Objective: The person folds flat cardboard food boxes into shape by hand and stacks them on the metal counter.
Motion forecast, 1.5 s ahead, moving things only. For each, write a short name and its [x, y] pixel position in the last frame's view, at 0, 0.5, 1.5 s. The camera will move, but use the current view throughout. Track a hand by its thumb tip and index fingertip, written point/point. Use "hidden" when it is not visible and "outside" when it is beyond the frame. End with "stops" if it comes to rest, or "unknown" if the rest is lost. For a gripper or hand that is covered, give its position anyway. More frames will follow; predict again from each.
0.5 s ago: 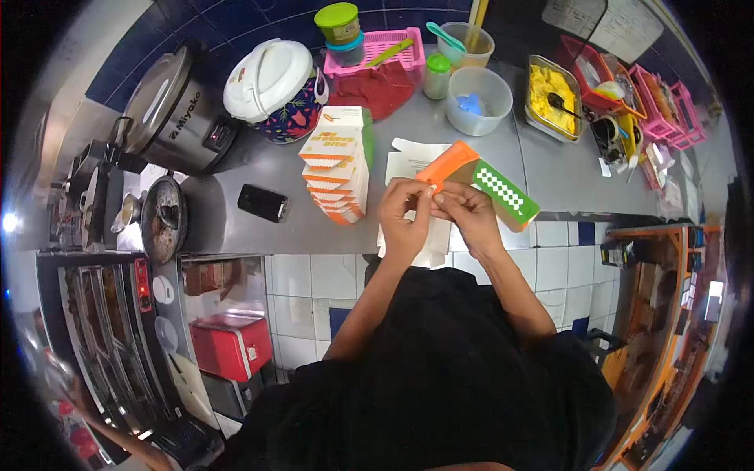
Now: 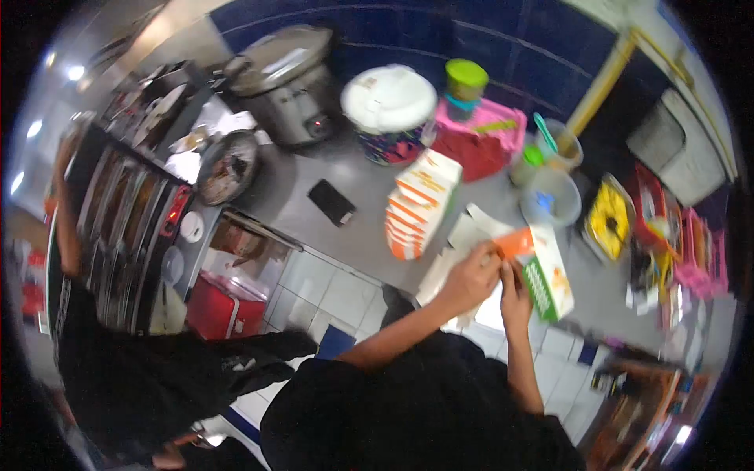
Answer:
orange and green cardboard food box: [533, 266] [478, 249] [484, 302]
left hand: [493, 273]/[496, 262] [461, 272]/[459, 263] [470, 270]/[473, 274]
right hand: [504, 268]/[507, 259] [532, 250]/[543, 240] [513, 259]/[496, 259]

